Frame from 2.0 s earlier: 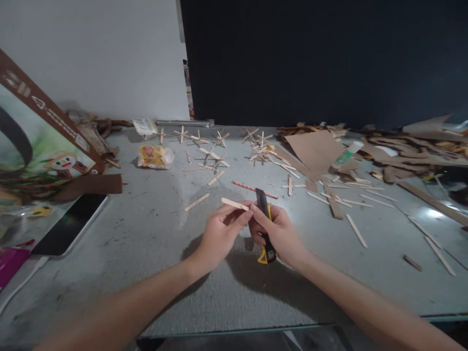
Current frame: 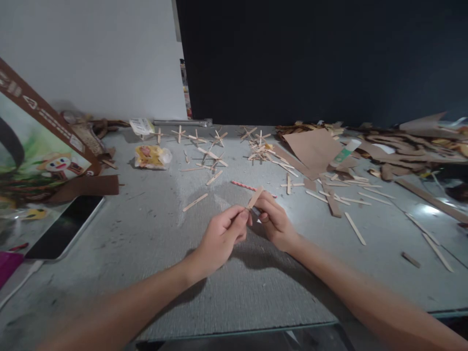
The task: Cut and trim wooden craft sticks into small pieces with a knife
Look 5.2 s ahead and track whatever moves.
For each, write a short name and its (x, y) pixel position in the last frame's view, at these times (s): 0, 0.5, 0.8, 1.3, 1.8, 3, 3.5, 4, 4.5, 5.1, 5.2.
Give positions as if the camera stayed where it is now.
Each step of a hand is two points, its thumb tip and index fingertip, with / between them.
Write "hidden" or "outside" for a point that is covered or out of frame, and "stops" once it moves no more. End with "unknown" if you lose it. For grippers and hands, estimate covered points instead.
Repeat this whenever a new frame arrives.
yellow and black utility knife: (258, 211) (272, 203) (276, 207) (276, 210) (278, 220) (260, 213) (278, 209) (274, 215) stops
wooden craft stick: (253, 200) (259, 208) (255, 213) (246, 214) (240, 203) (239, 196) (243, 224) (241, 228) stops
left hand: (252, 209)/(249, 227) (254, 214)/(241, 233) (254, 214)/(240, 235) (240, 198)/(236, 231) (241, 201)/(242, 220) (241, 209)/(238, 226) (234, 230)/(232, 230) (234, 230)/(231, 237) (237, 229)/(232, 236) stops
right hand: (262, 215)/(247, 215) (267, 208)/(254, 198) (262, 205)/(262, 215) (261, 205)/(265, 219) (259, 211)/(251, 211) (254, 215)/(249, 218) (260, 214)/(251, 217) (260, 227)/(248, 230) stops

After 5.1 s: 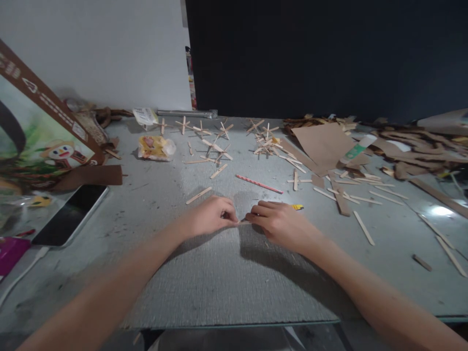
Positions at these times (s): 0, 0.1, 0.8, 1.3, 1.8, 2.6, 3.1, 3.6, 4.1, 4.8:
yellow and black utility knife: (278, 211) (278, 211) (280, 203) (249, 214) (253, 216) (253, 216) (250, 220) (246, 217) (249, 212) (261, 201)
wooden craft stick: (244, 222) (244, 222) (240, 222) (244, 225) (246, 226) (239, 221) (239, 219) (239, 217) (240, 206) (237, 185)
left hand: (242, 224)/(234, 230) (242, 225)/(234, 230) (237, 225)/(228, 230) (233, 225)/(231, 232) (234, 224)/(233, 229) (236, 222)/(234, 224) (231, 219)/(234, 222) (233, 218)/(235, 221) (240, 205)/(242, 209) (242, 198)/(234, 199)
right hand: (263, 223)/(248, 225) (264, 223)/(248, 225) (255, 224)/(253, 226) (254, 217)/(255, 226) (251, 223)/(258, 223) (243, 223)/(245, 222) (248, 221)/(242, 220) (251, 220)/(245, 218) (258, 212)/(246, 210) (256, 206)/(250, 210)

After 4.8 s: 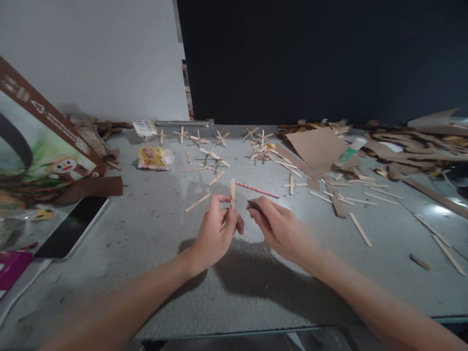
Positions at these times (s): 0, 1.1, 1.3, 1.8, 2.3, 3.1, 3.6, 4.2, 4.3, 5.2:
yellow and black utility knife: (257, 208) (253, 209) (252, 209) (250, 211) (262, 183) (255, 180) (256, 179) (272, 191) (272, 195) (280, 233)
wooden craft stick: (233, 193) (237, 210) (236, 213) (236, 210) (236, 212) (235, 213) (235, 215) (237, 216) (238, 217) (239, 213)
left hand: (238, 205)/(231, 207) (234, 217)/(236, 212) (235, 212)/(238, 211) (235, 221)/(241, 214) (236, 225)/(238, 210) (237, 225)/(237, 215) (237, 225)/(234, 219) (241, 227)/(236, 216) (241, 226)/(237, 214) (245, 223)/(238, 212)
right hand: (253, 213)/(247, 217) (253, 212)/(252, 211) (254, 214)/(252, 213) (256, 213)/(248, 212) (242, 205)/(240, 207) (239, 206)/(238, 208) (245, 203)/(242, 211) (249, 211)/(247, 217) unknown

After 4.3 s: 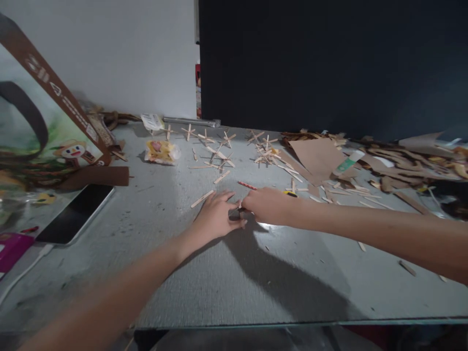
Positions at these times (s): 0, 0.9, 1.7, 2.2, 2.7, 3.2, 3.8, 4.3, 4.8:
yellow and black utility knife: (279, 194) (287, 231) (287, 232) (287, 232) (278, 216) (283, 216) (302, 217) (317, 217) (317, 217)
wooden craft stick: (242, 214) (243, 211) (243, 210) (243, 211) (244, 212) (243, 210) (246, 218) (271, 209) (286, 191)
left hand: (245, 224)/(240, 212) (248, 221)/(242, 210) (247, 221)/(244, 208) (250, 222)/(243, 210) (249, 221)/(243, 208) (248, 222)/(242, 206) (245, 213)/(244, 207) (271, 204)/(268, 201) (286, 188)/(286, 184)

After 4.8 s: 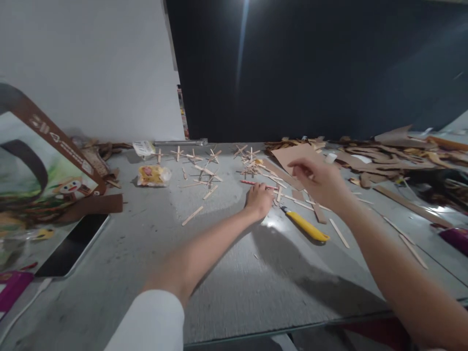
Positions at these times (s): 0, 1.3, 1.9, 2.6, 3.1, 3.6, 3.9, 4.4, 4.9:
wooden craft stick: (192, 215) (192, 215) hidden hidden hidden (227, 207) stops
red patterned pencil: (258, 185) (258, 185) (252, 184) (248, 165) (252, 181) (252, 195) (253, 195) (254, 199) (254, 199)
left hand: (272, 197)/(273, 194) (212, 282)/(229, 274) (226, 209)/(238, 214) (226, 213)/(237, 212) (231, 212)/(236, 202) (229, 211)/(233, 199) (230, 211)/(231, 197) (231, 214)/(233, 199) (229, 210)/(234, 198)
right hand: (297, 174)/(287, 172) (272, 197)/(274, 200) (252, 188)/(250, 186) (255, 172)/(246, 171) (249, 186)/(248, 192) (244, 193)/(237, 197) (241, 192)/(233, 195) (234, 202)/(236, 207) (237, 202)/(238, 207)

